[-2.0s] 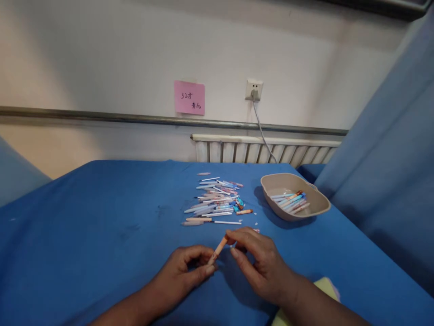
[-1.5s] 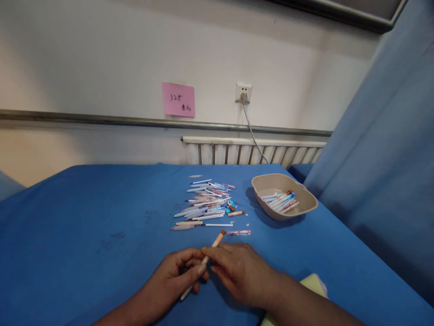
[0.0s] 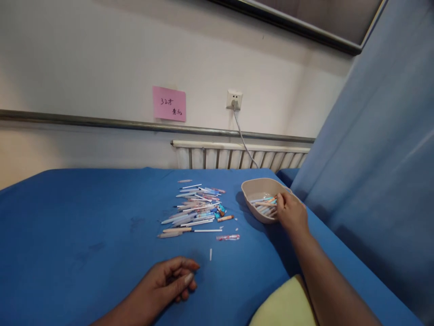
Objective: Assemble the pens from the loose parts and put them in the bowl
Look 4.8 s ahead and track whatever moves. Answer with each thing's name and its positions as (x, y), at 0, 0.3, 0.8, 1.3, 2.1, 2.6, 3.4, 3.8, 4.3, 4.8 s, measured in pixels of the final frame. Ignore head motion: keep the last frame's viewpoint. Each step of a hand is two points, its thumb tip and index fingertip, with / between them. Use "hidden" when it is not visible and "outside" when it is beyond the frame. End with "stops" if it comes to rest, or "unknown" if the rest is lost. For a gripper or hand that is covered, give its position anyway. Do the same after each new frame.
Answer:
peach pen with orange top: (264, 201) (273, 211) stops
translucent pale pink pen barrel: (170, 235) (170, 235) hidden hidden (174, 251) (181, 265) (183, 260) (183, 254) (182, 253) (171, 258)
white ink refill: (207, 230) (207, 230) (207, 230) (207, 230) (207, 230) (207, 230) (204, 237) (209, 246) (209, 249) (215, 230)
small white plastic tube: (210, 254) (210, 254) (210, 254) (210, 254) (210, 254) (216, 265) (218, 259) stops
left hand: (196, 276)/(199, 274) (193, 266)/(196, 267) (182, 249)/(187, 243) (177, 246)/(184, 235) (178, 250)/(179, 250) (188, 268)/(191, 262) (193, 258)/(190, 260) (192, 253)/(190, 255) (193, 249)/(191, 247) (184, 253)/(187, 247)
right hand: (278, 196)/(277, 196) (225, 239)/(223, 241) (216, 271)/(209, 271) (224, 247)/(219, 248) (220, 262)/(207, 253) (221, 265)/(215, 267) (221, 244)/(212, 238) (224, 245)/(219, 247) (222, 250)/(216, 251) (225, 236)/(220, 233)

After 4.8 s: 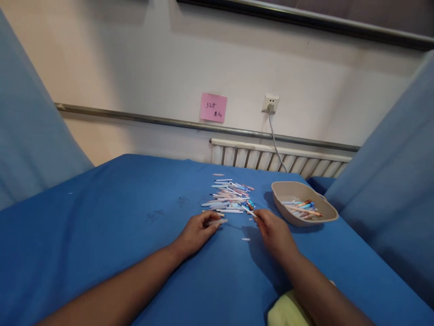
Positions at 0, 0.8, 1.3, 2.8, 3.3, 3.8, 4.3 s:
translucent pale pink pen barrel: (217, 222) (220, 226) (221, 231) (233, 246) (224, 234) (223, 233) (228, 244)
white ink refill: (249, 211) (245, 223) (244, 228) (243, 243) (235, 226) (234, 227) (236, 241)
pink patterned pen top: (269, 220) (269, 220) (269, 220) (269, 220) (264, 228) (256, 223) (247, 237)
left hand: (223, 223)/(224, 221) (223, 229)/(225, 228) (227, 234)/(228, 233) (237, 249)/(249, 247) (230, 234)/(235, 229) (229, 236)/(237, 229) (233, 248)/(243, 240)
right hand: (256, 219)/(251, 216) (260, 225)/(253, 228) (256, 230)/(252, 232) (248, 260)/(238, 228) (267, 232)/(267, 231) (261, 225)/(257, 228) (252, 240)/(246, 243)

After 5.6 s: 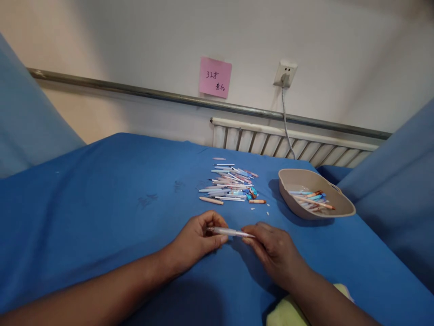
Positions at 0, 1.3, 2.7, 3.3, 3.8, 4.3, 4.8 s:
translucent pale pink pen barrel: (219, 230) (223, 229) (229, 233) (248, 226) (314, 200) hidden hidden
pink patterned pen top: (243, 235) (245, 234) (253, 231) (276, 206) (335, 188) hidden hidden
left hand: (234, 239)/(226, 230) (231, 240)/(227, 229) (231, 234)/(230, 237) (239, 250)/(236, 243) (235, 252)/(233, 251) (235, 251)/(234, 250) (226, 232)/(227, 234)
right hand: (247, 239)/(241, 237) (248, 241)/(241, 239) (250, 234)/(247, 219) (265, 213)/(260, 218) (319, 190)/(354, 179) (323, 197)/(324, 198) (295, 201)/(290, 195)

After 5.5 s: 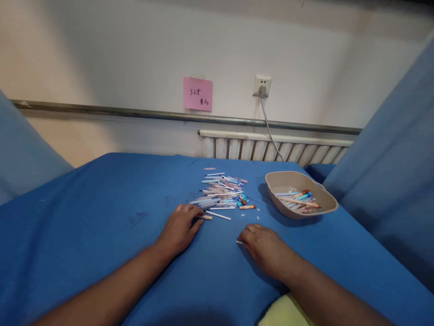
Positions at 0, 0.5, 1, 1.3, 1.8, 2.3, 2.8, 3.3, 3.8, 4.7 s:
peach pen barrel: (203, 216) (207, 225) (210, 236) (211, 235) (200, 225) (192, 214) (195, 217) stops
white ink refill: (218, 215) (218, 215) (218, 215) (218, 215) (203, 223) (210, 221) (211, 221) (209, 221) (203, 223) (200, 224)
left hand: (203, 220)/(207, 217) (209, 226)/(212, 224) (214, 238)/(215, 240) (215, 236)/(215, 236) (207, 223)/(209, 224) (202, 212)/(201, 212) (202, 218)/(206, 215) (203, 218)/(205, 216) (203, 219)/(206, 218) (202, 222)/(208, 220)
right hand: (246, 242)/(240, 245) (249, 241)/(243, 240) (249, 241)/(243, 241) (247, 235)/(243, 232) (229, 218)/(224, 218) (237, 219)/(234, 222) (235, 220)/(233, 224) (232, 220)/(229, 223) (224, 225)/(212, 216) (226, 224)/(214, 221)

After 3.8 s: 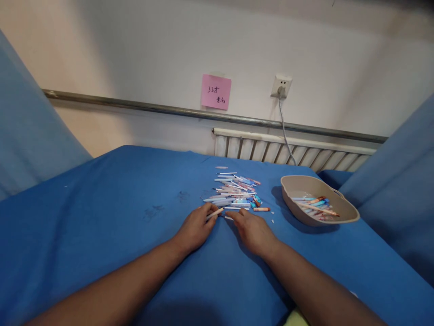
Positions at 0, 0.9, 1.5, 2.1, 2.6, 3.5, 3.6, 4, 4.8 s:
peach pen barrel: (214, 214) (215, 215) (221, 225) (236, 249) (235, 239) (229, 227) (228, 226) (222, 229) (226, 243)
white ink refill: (232, 219) (238, 219) (233, 226) (247, 245) (244, 231) (238, 217) (236, 216) (236, 223) hidden
peach pen top with orange end: (262, 209) (262, 209) (262, 209) (262, 209) (261, 211) (261, 213) (261, 206) (256, 217) (245, 239)
left hand: (218, 215)/(221, 215) (218, 218)/(223, 217) (223, 228)/(229, 230) (241, 252)/(245, 259) (239, 242)/(243, 241) (236, 230)/(236, 226) (234, 228)/(233, 224) (232, 232)/(232, 228) (238, 244)/(243, 244)
right hand: (239, 223)/(226, 213) (242, 222)/(230, 218) (238, 224)/(235, 229) (243, 211)/(231, 219) (253, 204)/(252, 207) (266, 214)/(263, 214) (266, 211)/(262, 208) (263, 214)/(258, 218) (250, 239)/(245, 241)

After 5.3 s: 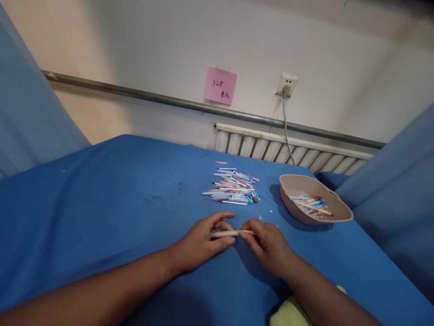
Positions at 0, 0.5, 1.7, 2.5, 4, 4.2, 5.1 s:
peach pen barrel: (223, 234) (228, 228) (222, 229) (284, 181) hidden hidden hidden
peach pen top with orange end: (246, 232) (248, 230) (247, 229) (299, 190) hidden hidden hidden
white ink refill: (235, 203) (235, 203) (235, 203) (235, 203) (234, 207) (235, 211) (238, 220)
left hand: (234, 238)/(236, 221) (231, 221)/(229, 227) (231, 233)/(225, 230) (229, 225)/(228, 218) (221, 207)/(223, 203) (223, 210)/(226, 207) (228, 206)/(230, 207)
right hand: (244, 235)/(243, 239) (245, 232)/(245, 236) (245, 232)/(244, 235) (300, 195)/(295, 191) (256, 223)/(248, 221) (257, 223)/(250, 219) (252, 228)/(247, 228)

